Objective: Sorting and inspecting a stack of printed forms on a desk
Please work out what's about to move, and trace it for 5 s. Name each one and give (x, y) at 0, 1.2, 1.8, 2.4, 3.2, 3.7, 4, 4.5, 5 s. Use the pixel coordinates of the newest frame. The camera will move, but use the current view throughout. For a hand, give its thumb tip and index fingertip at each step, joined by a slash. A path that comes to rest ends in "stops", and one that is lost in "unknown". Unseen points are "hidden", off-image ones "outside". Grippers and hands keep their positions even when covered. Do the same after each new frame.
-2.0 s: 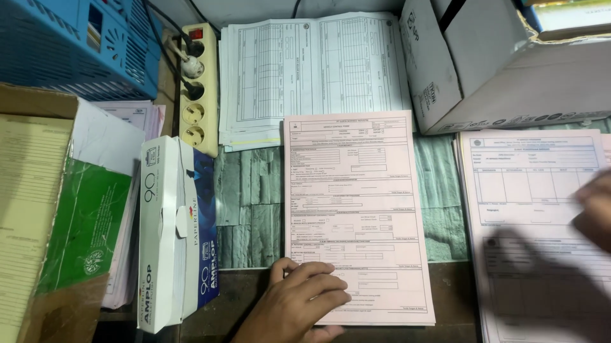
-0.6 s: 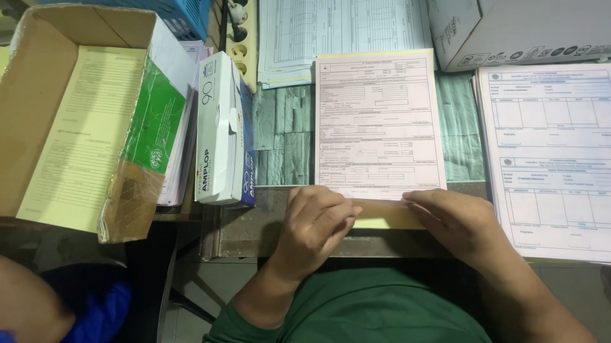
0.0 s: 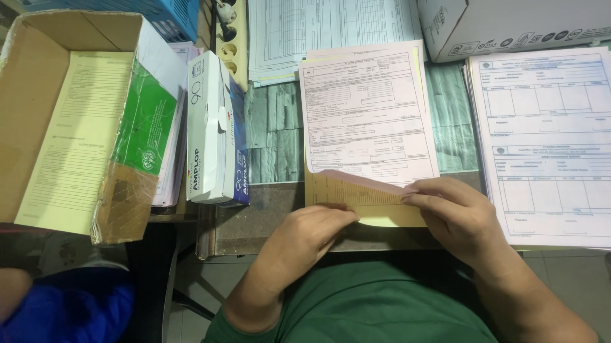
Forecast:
left hand: (347, 232)/(357, 217) (339, 223)/(351, 211) (343, 210)/(341, 206) (350, 213)/(336, 211) (351, 220)/(341, 216) (334, 216)/(349, 213) (346, 214)/(347, 206) (344, 205)/(340, 203) (348, 204)/(314, 202)
right hand: (419, 198)/(408, 199) (433, 189)/(421, 191) (408, 211)/(403, 202) (414, 200)/(408, 190) (426, 191)/(427, 191) (427, 192)/(417, 195) (406, 215)/(403, 203) (408, 207)/(408, 198) (419, 198)/(418, 194)

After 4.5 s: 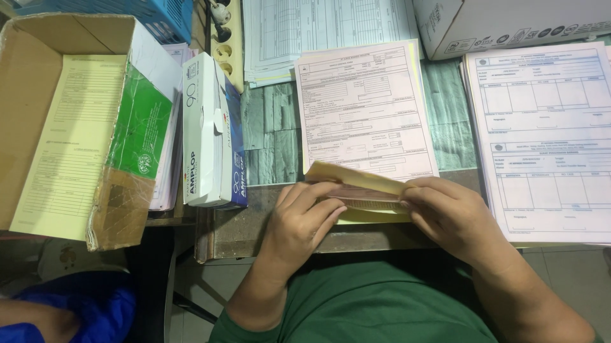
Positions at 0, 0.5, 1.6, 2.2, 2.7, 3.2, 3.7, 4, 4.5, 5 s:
left hand: (342, 206)/(338, 204) (346, 204)/(312, 203) (339, 216)/(338, 211) (345, 214)/(324, 209) (343, 213)/(342, 202) (342, 212)/(342, 202) (340, 210)/(336, 201) (341, 209)/(327, 201) (331, 215)/(342, 206) (331, 217)/(333, 211)
right hand: (406, 206)/(407, 197) (417, 197)/(416, 193) (409, 209)/(397, 196) (411, 195)/(409, 189) (429, 187)/(426, 182) (414, 210)/(400, 194) (399, 209)/(400, 205) (417, 191)/(415, 190) (424, 187)/(415, 188) (411, 205)/(401, 196)

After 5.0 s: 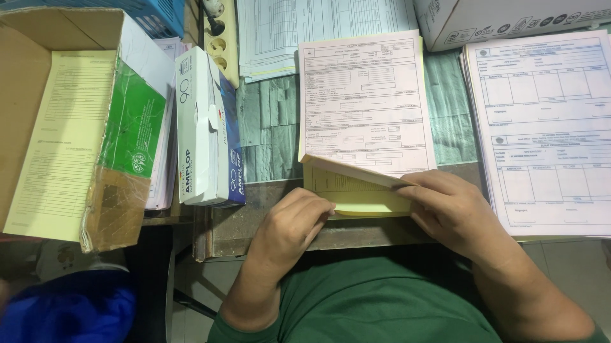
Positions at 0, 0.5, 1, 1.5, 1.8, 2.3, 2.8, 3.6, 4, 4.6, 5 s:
left hand: (329, 214)/(331, 209) (324, 208)/(314, 206) (328, 203)/(321, 201) (330, 201)/(323, 200) (328, 204)/(313, 186) (327, 202)/(330, 201) (337, 207)/(307, 211) (338, 216)/(331, 211) (340, 208)/(318, 215) (338, 211)/(311, 210) (322, 199)/(323, 188)
right hand: (410, 200)/(400, 192) (406, 190)/(404, 184) (418, 187)/(409, 186) (393, 207)/(395, 198) (404, 194)/(402, 191) (412, 193)/(402, 193) (410, 189)/(405, 183) (411, 197)/(403, 198) (400, 205)/(401, 203) (403, 197)/(401, 192) (402, 202)/(402, 196)

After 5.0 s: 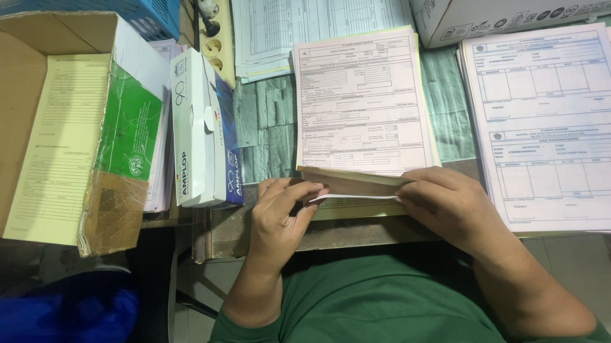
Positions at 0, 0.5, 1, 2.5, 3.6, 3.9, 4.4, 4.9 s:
left hand: (320, 199)/(320, 187) (343, 224)/(336, 217) (333, 213)/(341, 209) (335, 195)/(324, 194) (331, 209)/(340, 197) (336, 209)/(338, 199) (332, 208)/(336, 193) (330, 201)/(327, 180)
right hand: (400, 201)/(400, 195) (419, 182)/(414, 186) (425, 184)/(408, 188) (400, 199)/(394, 189) (404, 205)/(394, 198) (396, 203)/(392, 199) (391, 207)/(390, 200) (409, 191)/(398, 183)

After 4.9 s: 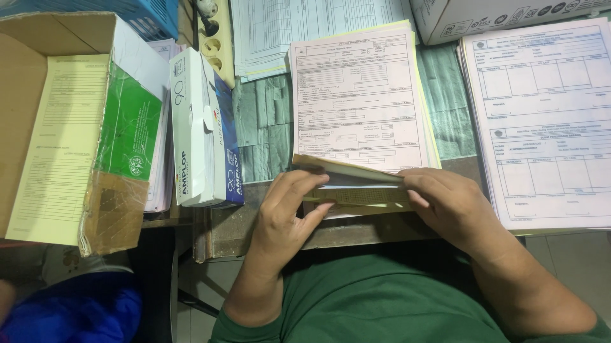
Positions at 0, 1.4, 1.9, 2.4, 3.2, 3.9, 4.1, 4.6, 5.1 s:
left hand: (330, 200)/(326, 178) (332, 213)/(346, 199) (337, 209)/(339, 202) (335, 214)/(333, 209) (326, 211)/(338, 201) (323, 207)/(331, 199) (323, 204)/(330, 197) (325, 207)/(313, 198) (323, 205)/(325, 197)
right hand: (408, 189)/(398, 181) (408, 191)/(402, 193) (394, 202)/(390, 197) (412, 185)/(404, 174) (411, 189)/(398, 185) (402, 199)/(393, 191) (396, 202)/(389, 194) (407, 189)/(398, 183) (397, 200)/(394, 195)

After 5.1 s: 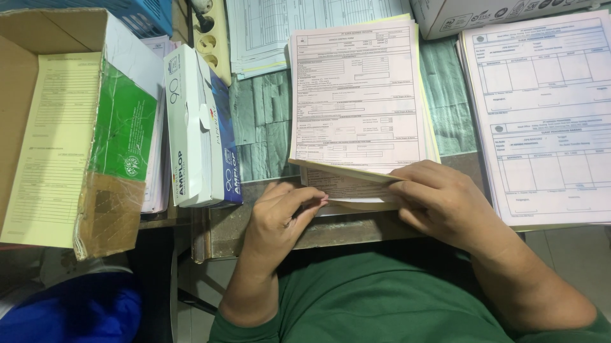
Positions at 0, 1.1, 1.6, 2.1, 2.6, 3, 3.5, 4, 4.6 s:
bunch of pink and yellow printed forms: (355, 114) (356, 114) (356, 114) (356, 115) (353, 159) (356, 171) (404, 75) (382, 83) (449, 75)
left hand: (323, 204)/(325, 195) (318, 201)/(319, 190) (323, 199)/(301, 165) (328, 201)/(326, 185) (253, 184)/(318, 164) (304, 198)/(303, 169) (306, 181)/(286, 120) (318, 131)/(273, 90) (307, 172)/(288, 146)
right hand: (398, 198)/(394, 193) (395, 193)/(392, 192) (402, 186)/(394, 179) (411, 178)/(400, 156) (407, 245)/(398, 239) (452, 247)/(427, 195) (499, 129)/(533, 71) (458, 104)/(452, 97) (513, 107)/(546, 60)

